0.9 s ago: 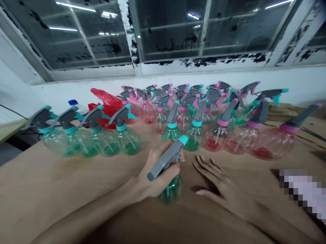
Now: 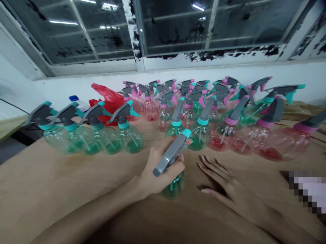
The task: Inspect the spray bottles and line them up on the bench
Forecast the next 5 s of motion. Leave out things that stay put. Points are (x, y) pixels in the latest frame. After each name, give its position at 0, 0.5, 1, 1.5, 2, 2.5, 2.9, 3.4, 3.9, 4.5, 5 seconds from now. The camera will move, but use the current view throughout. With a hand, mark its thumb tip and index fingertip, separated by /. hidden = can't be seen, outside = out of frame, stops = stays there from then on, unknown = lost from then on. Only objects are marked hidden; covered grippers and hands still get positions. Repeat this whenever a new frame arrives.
left hand: (181, 160)/(189, 144) (181, 159)/(190, 145) (180, 159)/(189, 151) (180, 160)/(187, 155) (182, 158)/(189, 146) (182, 157)/(189, 145) (182, 157)/(189, 146) (180, 159)/(188, 153) (179, 155)/(188, 145) (182, 156)/(189, 142) (181, 157)/(190, 144)

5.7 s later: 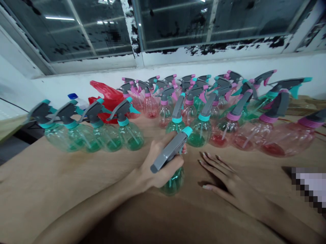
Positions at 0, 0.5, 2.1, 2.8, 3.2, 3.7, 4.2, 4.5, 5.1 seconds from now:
green spray bottle with grey and teal trigger: (171, 164) (171, 163) (171, 164) (170, 162) (166, 155) (153, 133) (151, 127) (150, 126) (150, 124)
left hand: (179, 156)/(185, 152) (180, 155)/(191, 142) (180, 155)/(186, 153) (183, 150)/(187, 140) (183, 150)/(178, 132) (132, 169)/(134, 157) (134, 166)/(138, 163) (139, 165)/(142, 161) (158, 155)/(160, 152)
right hand: (207, 185)/(201, 161) (207, 185)/(201, 162) (207, 185)/(201, 161) (202, 191)/(196, 164) (160, 183)/(170, 151) (148, 150)/(160, 132) (148, 141)/(159, 125) (147, 141)/(158, 122) (176, 130)/(185, 117)

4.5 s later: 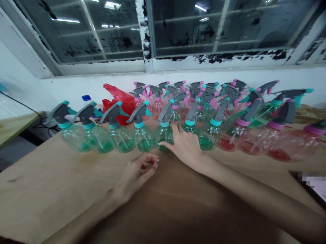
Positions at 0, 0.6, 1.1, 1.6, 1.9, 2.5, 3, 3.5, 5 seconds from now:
green spray bottle with grey and teal trigger: (190, 125) (190, 125) (189, 128) (204, 159) (222, 180) (219, 162) (218, 162) (216, 160) (216, 159)
left hand: (155, 165)/(157, 162) (175, 156)/(176, 153) (177, 163)/(179, 160) (214, 156)/(202, 131) (235, 167)/(235, 148) (221, 155)/(230, 148) (222, 156)/(234, 156) (219, 155)/(232, 144) (219, 153)/(227, 152)
right hand: (162, 142)/(172, 124) (190, 132)/(197, 120) (183, 132)/(193, 125) (196, 166)/(203, 153) (207, 196)/(212, 167) (225, 201)/(214, 168) (225, 198)/(214, 169) (225, 194)/(214, 170) (224, 191)/(216, 170)

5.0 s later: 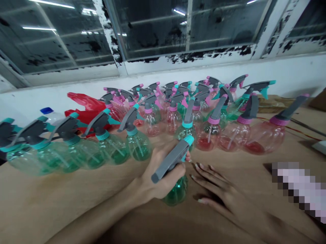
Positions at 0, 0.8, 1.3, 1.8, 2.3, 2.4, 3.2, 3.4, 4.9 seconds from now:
left hand: (181, 164)/(190, 161) (183, 163)/(193, 152) (182, 164)/(193, 155) (182, 163)/(191, 159) (182, 161)/(190, 153) (182, 161)/(190, 152) (182, 160)/(190, 147) (183, 158)/(190, 148) (185, 157)/(189, 146)

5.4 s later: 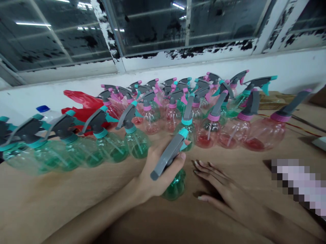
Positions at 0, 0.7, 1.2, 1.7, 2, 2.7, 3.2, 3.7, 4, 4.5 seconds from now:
green spray bottle with grey and teal trigger: (172, 168) (172, 169) (172, 167) (173, 167) (164, 163) (160, 134) (158, 130) stops
green spray bottle with grey and teal trigger: (186, 124) (186, 124) (186, 124) (186, 124) (186, 124) (186, 124) (186, 124) (186, 124) (185, 126) (190, 138)
left hand: (184, 154)/(188, 146) (184, 154)/(187, 151) (180, 154)/(186, 145) (189, 158)/(183, 140) (172, 178)/(156, 138) (132, 175)/(131, 163) (146, 170)/(146, 162) (163, 163)/(165, 155) (166, 164)/(166, 154) (171, 172)/(169, 159)
right hand: (203, 195)/(194, 172) (203, 196)/(194, 172) (200, 203)/(194, 168) (169, 199)/(175, 160) (168, 180)/(174, 162) (155, 148)/(166, 130) (155, 145)/(166, 123) (194, 130)/(198, 122) (181, 131)/(191, 119) (182, 144)/(195, 137)

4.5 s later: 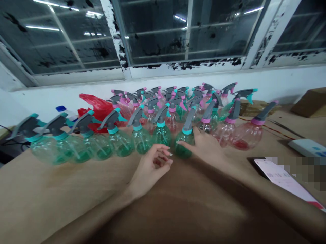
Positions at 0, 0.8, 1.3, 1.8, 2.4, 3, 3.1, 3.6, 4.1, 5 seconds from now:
green spray bottle with grey and teal trigger: (186, 136) (175, 173) (170, 175) (169, 169) (169, 160) (169, 159) stops
left hand: (170, 160)/(169, 151) (185, 165)/(186, 152) (176, 168)/(182, 160) unknown
right hand: (180, 141)/(190, 136) (162, 203)/(173, 172) (183, 200)/(180, 166) (191, 187)/(186, 160) (193, 178)/(187, 158) (194, 179)/(186, 163) stops

